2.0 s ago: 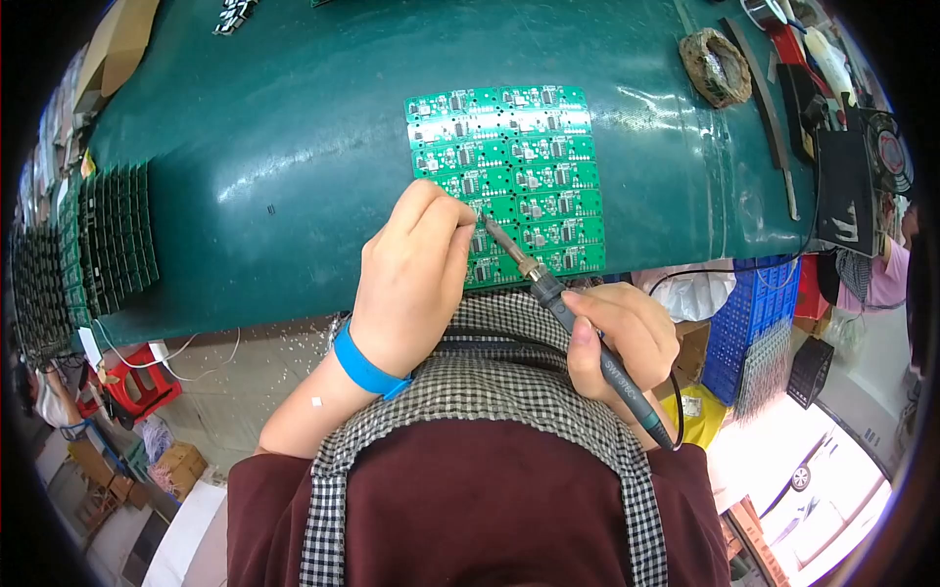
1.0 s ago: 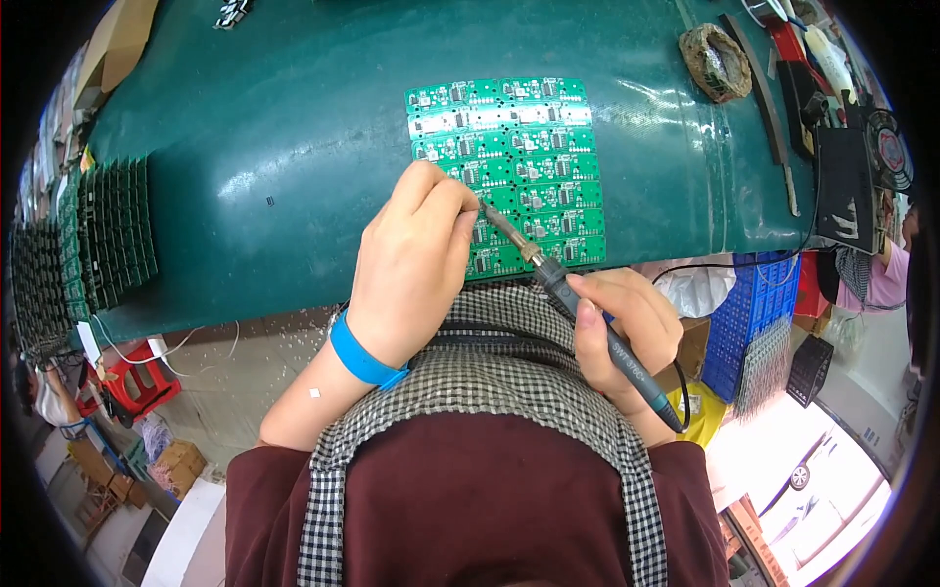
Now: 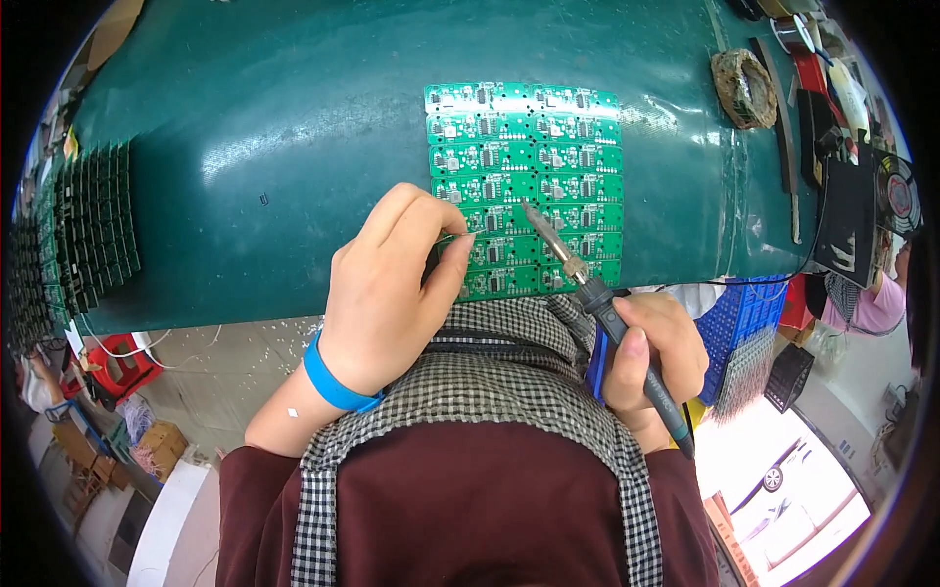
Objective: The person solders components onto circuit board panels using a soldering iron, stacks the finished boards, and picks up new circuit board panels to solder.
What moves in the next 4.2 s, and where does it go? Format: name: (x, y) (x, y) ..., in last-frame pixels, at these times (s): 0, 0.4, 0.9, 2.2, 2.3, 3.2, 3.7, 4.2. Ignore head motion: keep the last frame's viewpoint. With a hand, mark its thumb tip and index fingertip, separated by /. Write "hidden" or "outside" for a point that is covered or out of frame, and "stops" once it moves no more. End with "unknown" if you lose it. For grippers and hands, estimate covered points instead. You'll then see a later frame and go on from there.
soldering iron: (605, 311) (626, 273) (638, 280) (579, 354) (587, 359) (577, 369) (601, 372) (581, 371)
thin solder wire: (476, 233) (471, 205) (469, 210) (495, 256) (491, 264) (498, 276) (491, 278) (491, 279)
left hand: (454, 246)/(452, 237) (441, 211)/(447, 204) (448, 220)/(449, 209) (472, 268)/(471, 258) (464, 274)/(465, 264) (479, 281)/(480, 280) (456, 273)/(462, 271) (464, 285)/(471, 282)
right hand: (623, 327)/(627, 301) (634, 283)/(636, 257) (641, 296)/(643, 270) (587, 360)/(593, 343) (598, 369)/(603, 350) (590, 381)/(594, 359) (625, 374)/(622, 359) (603, 380)/(602, 364)

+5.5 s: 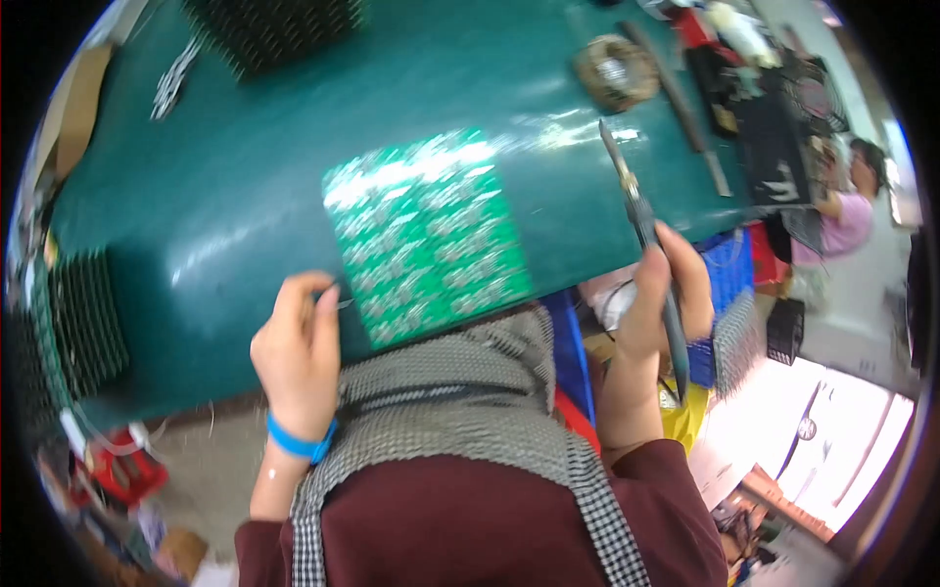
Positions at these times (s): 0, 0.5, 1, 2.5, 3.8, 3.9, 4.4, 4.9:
soldering iron: (646, 235) (548, 242) (579, 176) hidden (668, 225) (602, 220) (512, 183) (527, 177)
green circuit board panel: (425, 235) (418, 231) (49, 338) (37, 362) stops
green circuit board panel: hidden hidden hidden hidden (442, 286) (419, 284) (372, 255) (397, 258)
left hand: (326, 297)/(323, 296) (384, 301)/(358, 262) (47, 426)/(37, 398) (89, 364)/(70, 363) (298, 313)/(284, 290) (298, 321)/(278, 303) (268, 311)/(257, 300) (291, 324)/(286, 313)
right hand: (649, 242)/(663, 222) (530, 217)/(523, 191) (555, 206)/(542, 183) unknown

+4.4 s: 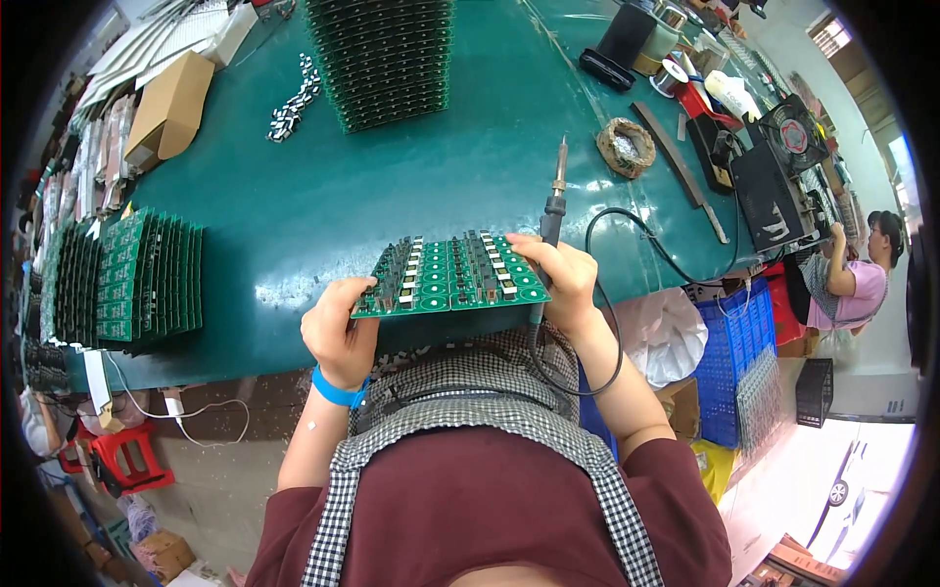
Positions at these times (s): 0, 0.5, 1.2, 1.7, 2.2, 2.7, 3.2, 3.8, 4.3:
soldering iron: (551, 229) (560, 223) (556, 248) (578, 252) (520, 179) (501, 181) (633, 211) (705, 243) (478, 212)
green circuit board panel: (449, 270) (469, 270) (469, 311) (451, 289) (466, 291) (461, 295) (431, 261) (448, 266) (457, 278)
thin solder wire: hidden hidden hidden hidden hidden hidden hidden (371, 241) (392, 255)
left hand: (363, 296)/(366, 278) (384, 306)/(391, 286) (370, 304)/(364, 267) (387, 261)/(391, 236) (407, 269)/(411, 232) (409, 269)/(416, 236) (352, 234)/(363, 213) (372, 241)/(376, 212) (395, 259)/(396, 224)
right hand: (520, 260)/(519, 246) (528, 259)/(527, 244) (532, 284)/(527, 268) (532, 274)/(532, 262) (482, 232)/(494, 215) (469, 239)/(476, 216) (577, 247)/(608, 245) (608, 301)/(639, 290) (456, 274)/(454, 261)

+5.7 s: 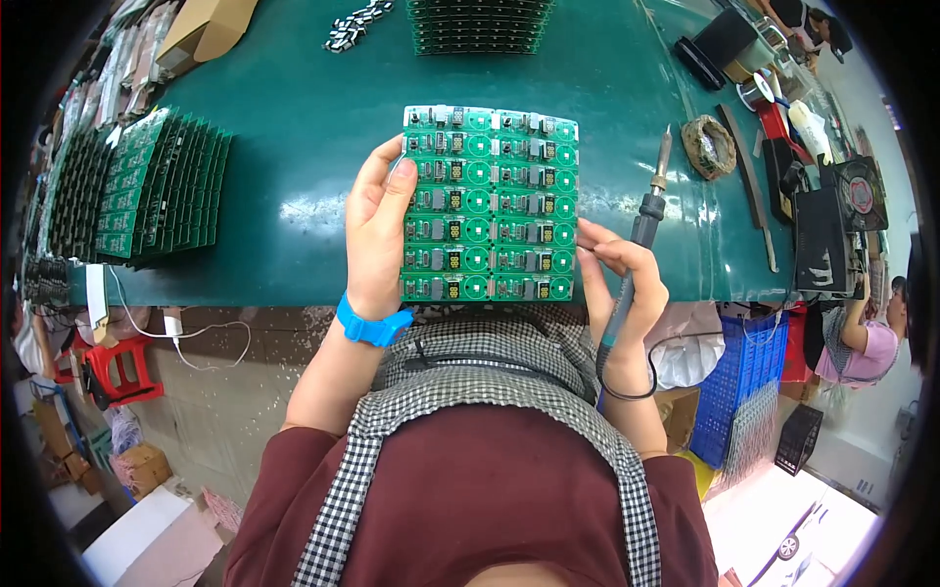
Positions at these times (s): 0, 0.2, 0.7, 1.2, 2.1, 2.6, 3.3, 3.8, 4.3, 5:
soldering iron: (643, 235) (636, 236) (656, 218) (643, 210) (642, 178) (639, 211) (608, 241) (623, 223) (613, 224) (639, 228)
green circuit board panel: (491, 204) (488, 205) (489, 217) (504, 234) (504, 234) (477, 190) (481, 191) (484, 198) (488, 200) (504, 204)
left hand: (408, 156)/(421, 136) (408, 160)/(418, 137) (407, 171)/(418, 142) (420, 183)/(432, 151) (426, 179)/(440, 154) (394, 148)/(406, 124) (390, 149)/(403, 128) (399, 151)/(410, 130) (405, 151)/(414, 128) (425, 156)/(435, 141)
right hand: (583, 250)/(598, 245) (577, 253)/(592, 246) (586, 240)/(607, 227) (569, 237)/(592, 228) (579, 207)/(596, 183) (576, 233)/(594, 215) (540, 276)/(563, 261) (553, 266)/(582, 246) (547, 263)/(575, 247) (590, 250)/(592, 237)

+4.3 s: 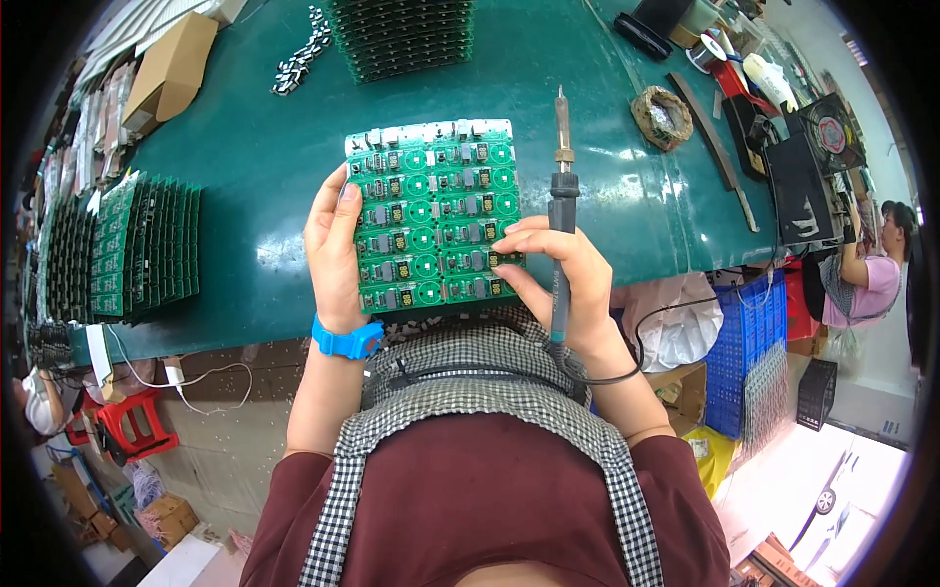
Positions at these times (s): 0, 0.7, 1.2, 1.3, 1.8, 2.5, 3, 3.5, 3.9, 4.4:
soldering iron: (562, 216) (593, 214) (605, 194) (605, 193) (625, 191) (622, 193) (614, 196) (611, 202) (611, 203) (614, 194)
green circuit board panel: (435, 214) (455, 215) (465, 208) (466, 206) (483, 204) (482, 206) (474, 213) (476, 218) (472, 219) (473, 210)
thin solder wire: hidden hidden hidden hidden hidden hidden (374, 146) (412, 132) (428, 130) (360, 137)
left hand: (350, 181)/(359, 157) (373, 182)/(384, 165) (375, 187)/(389, 178) (371, 183)/(383, 175) (400, 232)/(402, 219) (399, 242)/(398, 224) (399, 166)/(404, 166) (432, 177)/(426, 174) (434, 188)/(431, 179) (390, 178)/(395, 172)
right hand: (505, 266)/(524, 246) (548, 246)/(545, 233) (552, 224)/(558, 216) (553, 222)/(559, 212) (564, 218)/(575, 205) (567, 221)/(576, 215) (559, 229)/(568, 222) (557, 235)/(565, 224) (556, 235)/(563, 225) (557, 226)/(565, 217)

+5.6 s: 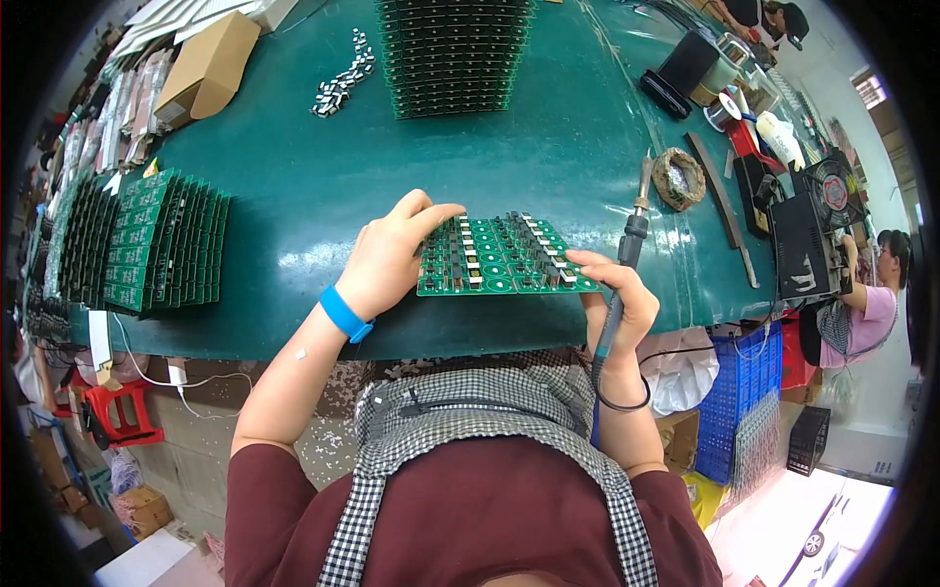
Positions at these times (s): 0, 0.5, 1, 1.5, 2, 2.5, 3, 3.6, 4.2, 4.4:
soldering iron: (630, 251) (630, 250) (626, 251) (620, 267) (618, 255) (626, 248) (621, 253) (593, 214) (565, 209) (572, 206)
left hand: (427, 249)/(457, 215) (431, 254)/(465, 224) (406, 269)/(413, 249) (431, 241)/(458, 213) (419, 235)/(457, 209) (417, 255)/(428, 229) (398, 275)/(414, 254) stops
right hand: (577, 275)/(585, 271) (574, 278)/(584, 268) (572, 277)/(581, 271) (574, 291)/(580, 285) (571, 285)/(577, 277) (573, 276)/(581, 266) (569, 279)/(579, 273) (559, 252)/(564, 215) (551, 251)/(539, 219) (548, 254)/(544, 218)

